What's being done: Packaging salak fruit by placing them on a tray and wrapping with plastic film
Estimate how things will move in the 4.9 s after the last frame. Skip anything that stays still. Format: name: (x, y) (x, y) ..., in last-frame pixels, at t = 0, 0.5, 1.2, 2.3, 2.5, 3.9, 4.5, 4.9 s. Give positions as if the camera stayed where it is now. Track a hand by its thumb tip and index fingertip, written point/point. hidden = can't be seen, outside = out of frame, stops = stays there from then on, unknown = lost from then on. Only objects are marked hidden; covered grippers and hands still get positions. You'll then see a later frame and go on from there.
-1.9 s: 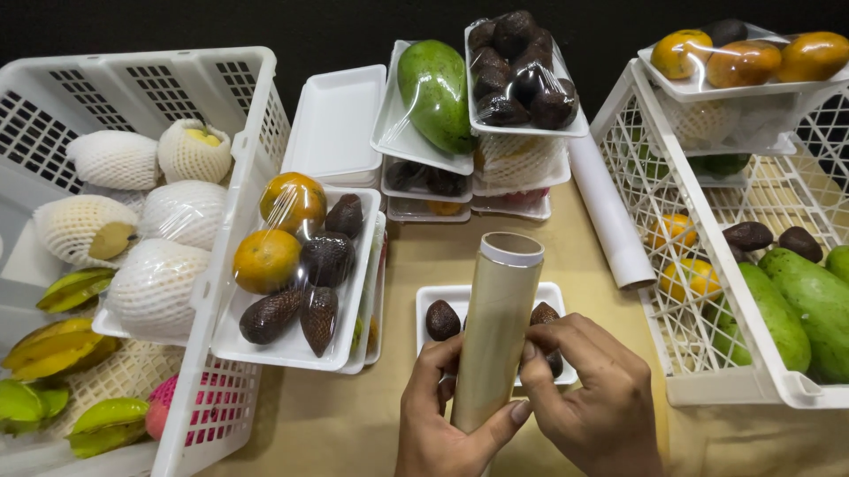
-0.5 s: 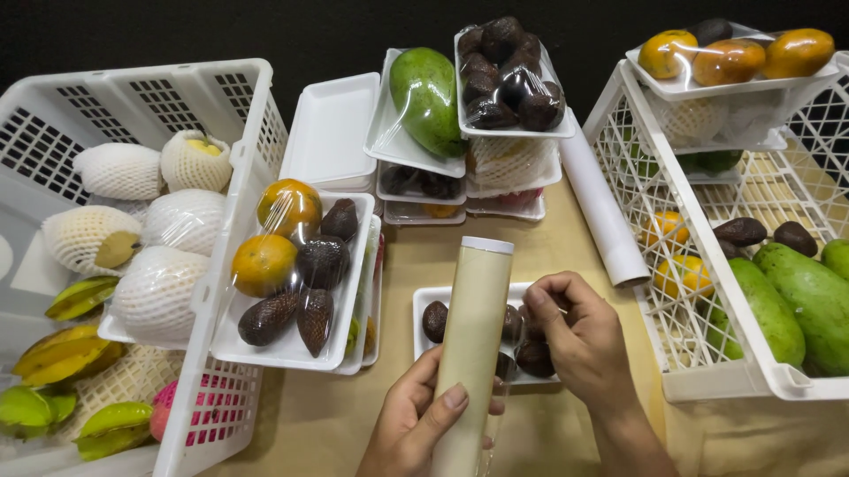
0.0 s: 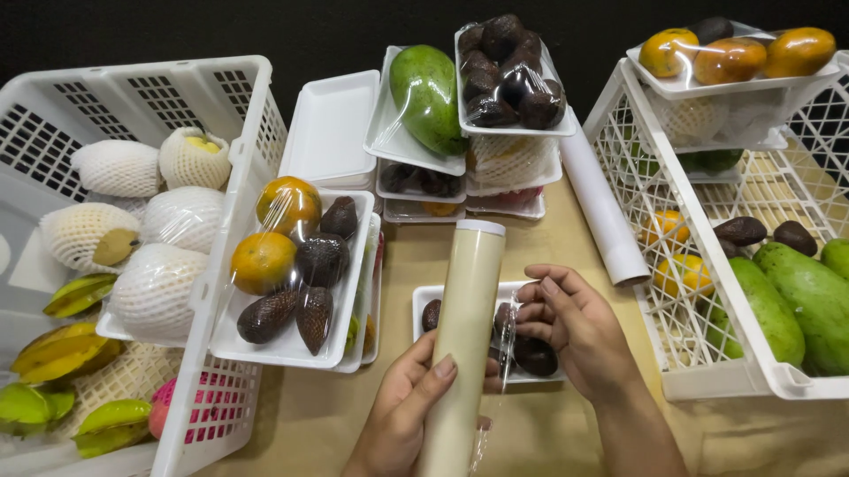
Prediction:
roll of plastic film: (462, 364) (453, 335) (446, 331) (441, 328) (445, 328) (570, 320) (552, 302) (563, 285)
left hand: (453, 363)/(473, 335) (459, 328)/(455, 295) (458, 316)/(446, 273) (421, 293)/(446, 279) (430, 296)/(452, 277) (433, 291)/(455, 303) (439, 312)/(476, 279) (583, 397)/(588, 388)
right hand: (545, 285)/(530, 275) (484, 378)/(486, 382) (497, 357)/(494, 375) (509, 402)/(501, 400) (525, 390)/(511, 375) (592, 380)/(564, 330) (576, 389)/(554, 310) (590, 364)/(558, 296)

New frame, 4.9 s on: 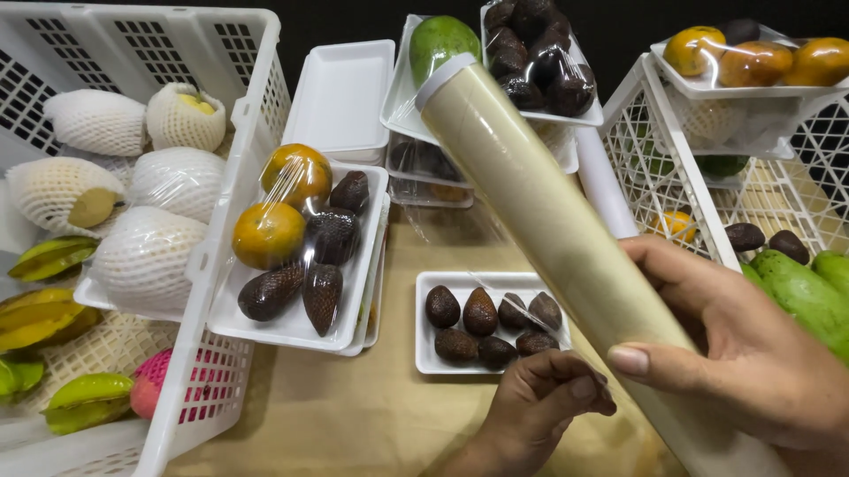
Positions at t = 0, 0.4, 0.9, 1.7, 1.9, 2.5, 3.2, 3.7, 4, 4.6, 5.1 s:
roll of plastic film: (590, 272) (611, 267) (607, 257) (624, 256) (610, 271) (661, 247) (670, 260) (642, 298) (664, 305) (725, 290) (708, 281)
left hand: (590, 386)/(595, 377) (595, 400)/(604, 346) (576, 365)/(578, 368) (558, 354)/(564, 355) (546, 341)/(572, 309) (516, 307)/(521, 313) (513, 318)/(517, 325) (500, 298)/(557, 276) (514, 280)/(537, 299) (476, 292)/(497, 307) (450, 298)/(470, 310)
right hand: (618, 353)/(582, 283) (631, 341)/(599, 279) (620, 321)/(594, 260) (626, 341)/(623, 233) (619, 374)/(604, 249) (641, 340)/(678, 218) (659, 332)/(678, 214) (674, 399)/(662, 275) (713, 386)/(691, 277) (719, 368)/(747, 260) (712, 331)/(704, 261)

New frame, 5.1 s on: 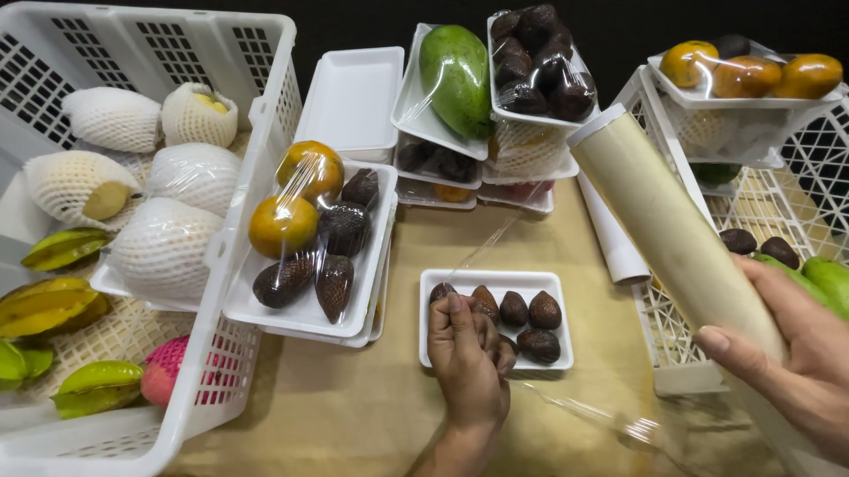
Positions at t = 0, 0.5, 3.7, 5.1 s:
roll of plastic film: (703, 285) (644, 290) (773, 186) (629, 339)
left hand: (454, 299)/(474, 311) (398, 292)/(414, 304) (434, 279)/(452, 293) (420, 273)/(418, 290)
right hand: (707, 333)/(699, 267) (656, 338)/(639, 289) (791, 317)/(747, 303) (621, 342)/(612, 324)

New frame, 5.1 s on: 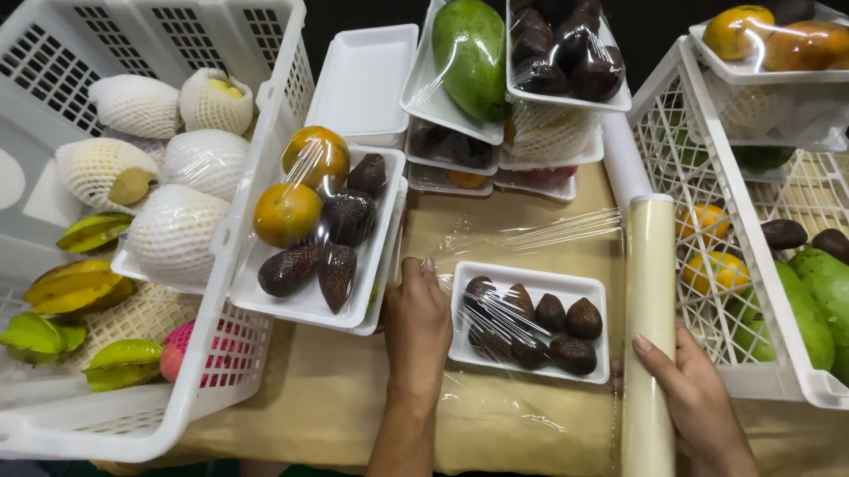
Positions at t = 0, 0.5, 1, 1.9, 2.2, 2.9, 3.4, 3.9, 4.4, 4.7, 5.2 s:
roll of plastic film: (650, 338) (646, 340) (647, 344) (653, 338) (651, 339) (647, 342) (645, 340) (624, 344) (617, 342) (640, 342) (638, 350)
white foam tray of salak fruit: (528, 321) (528, 321) (528, 321) (528, 321) (530, 321) (532, 329) (533, 337) (529, 344) (529, 351) (518, 352) (511, 358)
left hand: (430, 263)/(428, 280) (449, 278)/(433, 273) (440, 306)/(438, 273) (422, 309)/(432, 299) (445, 299)/(453, 310) (466, 280)/(498, 288) (442, 288)/(497, 282) (436, 292)/(492, 288) (436, 298)/(493, 292) (419, 294)/(483, 291) (411, 296)/(476, 292)
right hand: (640, 341)/(632, 321) (637, 346)/(649, 322) (639, 347)/(651, 320) (640, 355)/(648, 320) (642, 355)/(648, 321) (649, 352)/(639, 314) (658, 340)/(641, 307) (617, 344)/(613, 301) (609, 344)/(605, 293) (647, 348)/(624, 285) (632, 347)/(623, 290)

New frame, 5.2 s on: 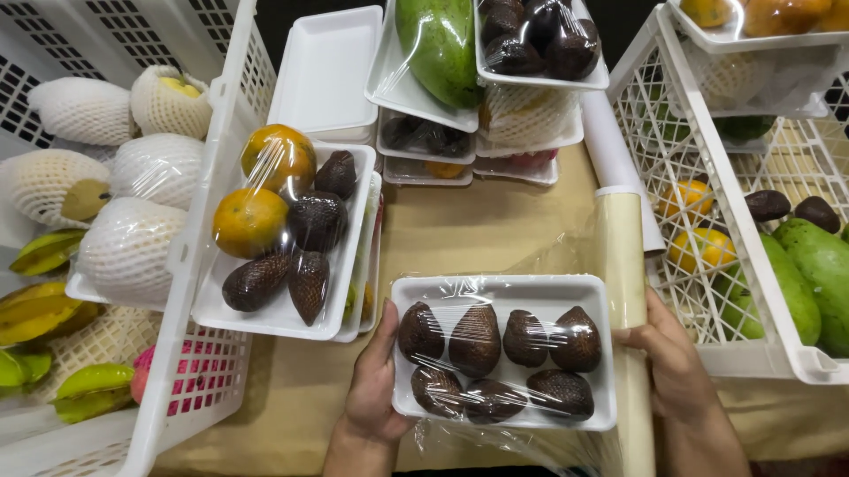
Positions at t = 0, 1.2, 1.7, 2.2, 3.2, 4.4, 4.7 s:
roll of plastic film: (627, 334) (636, 337) (621, 342) (588, 346) (597, 348) (613, 344) (619, 347)
white foam tray of salak fruit: (501, 351) (496, 354) (508, 350) (495, 338) (480, 337) (469, 325) (471, 315)
left hand: (392, 299)/(459, 289) (385, 303)/(453, 292) (403, 287)/(465, 284) (394, 287)/(452, 280) (379, 295)/(437, 287) (386, 290)/(409, 272) (398, 289)/(385, 277)
right hand: (621, 331)/(609, 274) (612, 322)/(625, 274) (608, 324)/(624, 258) (581, 315)/(603, 320) (581, 324)/(569, 297) (601, 316)/(638, 273) (609, 313)/(643, 273)

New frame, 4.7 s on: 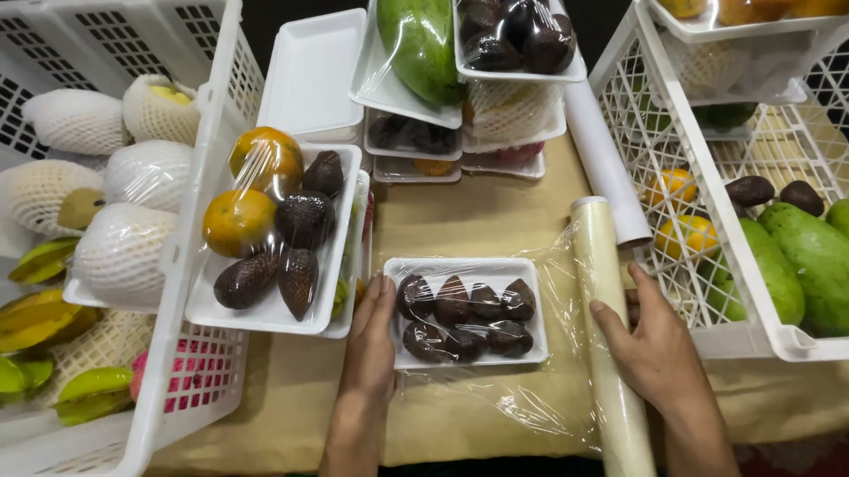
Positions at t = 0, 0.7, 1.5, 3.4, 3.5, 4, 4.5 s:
roll of plastic film: (610, 338) (634, 332) (660, 336) hidden (810, 323) (637, 314) (648, 340)
left hand: (390, 287)/(378, 276) (596, 291)/(585, 282) (620, 260)/(579, 257) (592, 252)/(577, 245) (588, 244)/(575, 241) (554, 229)/(570, 189) (610, 214)/(614, 208)
right hand: (598, 305)/(632, 264) (622, 301)/(649, 256) (633, 322)/(687, 259) unknown

